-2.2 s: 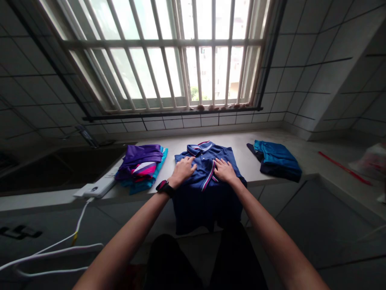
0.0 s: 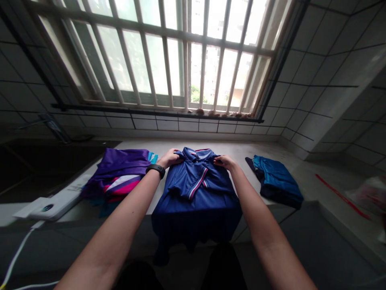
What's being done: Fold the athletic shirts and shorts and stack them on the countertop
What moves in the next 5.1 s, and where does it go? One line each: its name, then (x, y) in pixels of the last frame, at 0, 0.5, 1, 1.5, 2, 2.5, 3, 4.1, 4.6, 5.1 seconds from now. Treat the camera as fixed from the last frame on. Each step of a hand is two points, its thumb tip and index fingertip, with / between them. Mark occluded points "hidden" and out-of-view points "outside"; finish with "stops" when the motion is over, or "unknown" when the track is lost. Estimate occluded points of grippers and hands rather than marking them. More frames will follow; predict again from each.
navy blue polo shirt: (197, 196) (193, 198) (195, 195) (194, 192) (192, 187) (196, 189) (197, 185) stops
left hand: (182, 157)/(182, 153) (171, 156)/(175, 152) (171, 190)/(179, 187) (178, 168)/(185, 165) (169, 160)/(173, 153) (168, 188)/(175, 185) (169, 172)/(176, 167) (156, 199)/(164, 198) (166, 214)/(170, 220) (176, 197)/(176, 185)
right hand: (214, 158)/(215, 156) (224, 157)/(230, 162) (224, 186)/(221, 187) (221, 167)/(216, 165) (228, 154)/(231, 159) (226, 189)/(222, 189) (227, 168)/(222, 167) (232, 193)/(223, 182) (229, 196)/(217, 190) (221, 180)/(226, 174)

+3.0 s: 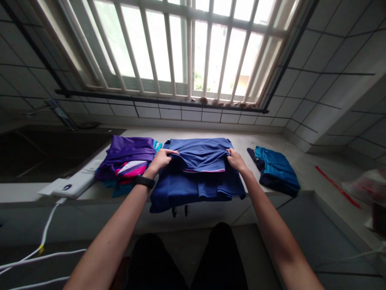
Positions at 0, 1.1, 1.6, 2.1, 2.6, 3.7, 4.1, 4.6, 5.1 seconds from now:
navy blue polo shirt: (200, 172) (200, 173) (201, 173) (201, 173) (205, 171) (204, 177) (205, 162) (202, 162) (195, 171)
left hand: (174, 159)/(180, 155) (163, 183)/(170, 183) (172, 196)/(176, 201) (181, 182)/(180, 171) (201, 200)/(200, 185) (162, 204)/(169, 199) (172, 144)/(170, 139) (184, 165)/(186, 159) (199, 185)/(193, 188)
right hand: (229, 157)/(225, 156) (233, 180)/(225, 170) (229, 183)/(218, 178) (223, 169)/(228, 163) (215, 154)/(212, 146) (244, 202)/(230, 191) (240, 153)/(231, 143) (226, 164)/(227, 158) (215, 157)/(209, 151)

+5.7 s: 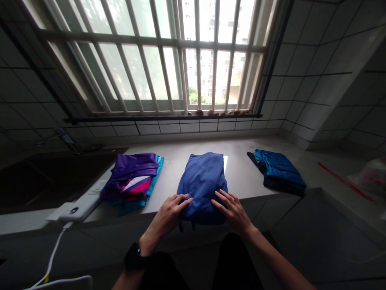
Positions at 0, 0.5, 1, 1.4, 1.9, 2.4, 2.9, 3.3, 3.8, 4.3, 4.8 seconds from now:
navy blue polo shirt: (204, 184) (203, 174) (203, 175) (171, 165) (80, 128) (135, 167) (135, 164) (134, 164) (132, 163) (139, 168) (139, 164)
left hand: (176, 211)/(193, 201) (186, 165)/(178, 157) (193, 181)/(182, 172) (165, 175)/(149, 164) (86, 154)/(49, 150) (144, 176)/(131, 174) (132, 167)/(129, 162) (114, 171)/(113, 172) (125, 159)/(128, 149) (137, 167)/(138, 163) (141, 162)/(138, 156)
right hand: (225, 207)/(210, 202) (227, 169)/(226, 158) (216, 173)/(220, 173) (187, 160)/(191, 153) (90, 111)/(103, 109) (143, 158)/(141, 150) (140, 159)/(137, 153) (154, 155)/(154, 147) (143, 153)/(139, 143) (163, 171)/(160, 167) (211, 178)/(210, 178)

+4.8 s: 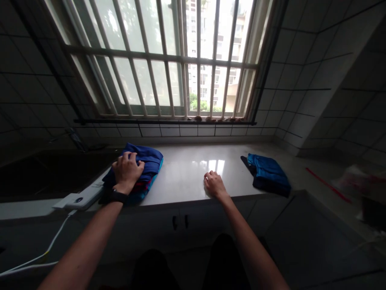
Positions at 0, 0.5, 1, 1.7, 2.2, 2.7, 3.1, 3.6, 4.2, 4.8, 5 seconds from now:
navy blue polo shirt: (141, 162) (132, 165) stops
teal athletic shirt: (269, 169) (269, 169) (269, 169) (269, 169) (269, 169) (263, 165) (250, 146) (201, 173) (197, 184) (194, 186) (194, 187)
left hand: (142, 160)/(140, 155) (186, 184)/(183, 184) (186, 186)/(185, 188) (186, 187)/(185, 188) (187, 187)/(185, 188) (187, 187)/(186, 188) (186, 188)/(185, 188) (190, 188)/(188, 185) (190, 187)/(188, 181) (188, 187)/(188, 184) (186, 185)/(188, 184)
right hand: (206, 178)/(204, 179) (205, 178)/(205, 178) (207, 179)/(205, 180) (207, 178)/(207, 179) (237, 163)/(238, 161) (262, 159)/(264, 162) (257, 107)/(255, 116) (220, 117)/(213, 122) (195, 180)/(195, 176) (199, 178)/(198, 176) (201, 179)/(199, 176)

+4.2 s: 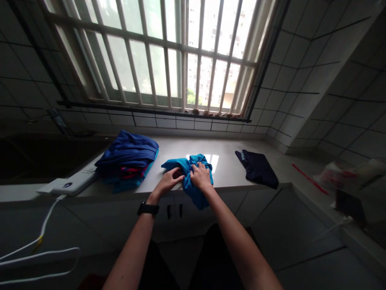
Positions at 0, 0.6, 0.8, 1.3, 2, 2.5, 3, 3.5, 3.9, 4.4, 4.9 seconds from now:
teal athletic shirt: (193, 175) (189, 176) (190, 178) (189, 177) (190, 178) (197, 147) (192, 157) (200, 164) (202, 162) (181, 209) (184, 174)
left hand: (186, 177)/(184, 171) (184, 176)/(184, 174) (182, 175)/(184, 174) (185, 180)/(180, 179) (183, 177)/(177, 179) (186, 175)/(183, 171) (187, 181)/(182, 171) (181, 171)/(178, 176) (184, 176)/(182, 168) (177, 172)/(179, 172) (179, 169)/(180, 169)
right hand: (191, 171)/(190, 168) (195, 169)/(193, 167) (197, 170)/(194, 167) (196, 169)/(204, 160) (198, 171)/(197, 171) (207, 120)/(207, 124) unknown

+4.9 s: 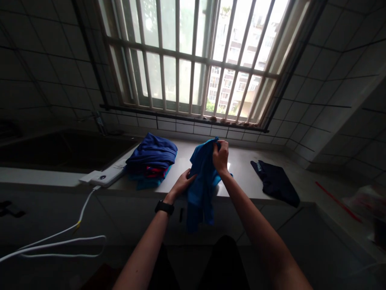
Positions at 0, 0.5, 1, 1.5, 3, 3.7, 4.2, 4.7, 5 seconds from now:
teal athletic shirt: (204, 179) (205, 185) (202, 189) (204, 191) (194, 208) (218, 182) (212, 187) (205, 191) (200, 203)
left hand: (198, 174)/(197, 173) (195, 175)/(191, 178) (194, 176)/(195, 170) (199, 181)/(198, 181) (197, 174)/(193, 180) (198, 179)/(196, 176) (184, 169)/(182, 170) (175, 171)/(175, 165) (178, 177)/(185, 170)
right hand: (213, 147)/(210, 145) (208, 170)/(209, 164) (202, 189)/(205, 189) (220, 172)/(217, 160) (195, 195)/(198, 184) (223, 139)/(221, 130) (220, 170)/(221, 173) (226, 168)/(222, 166) (218, 172)/(217, 174)

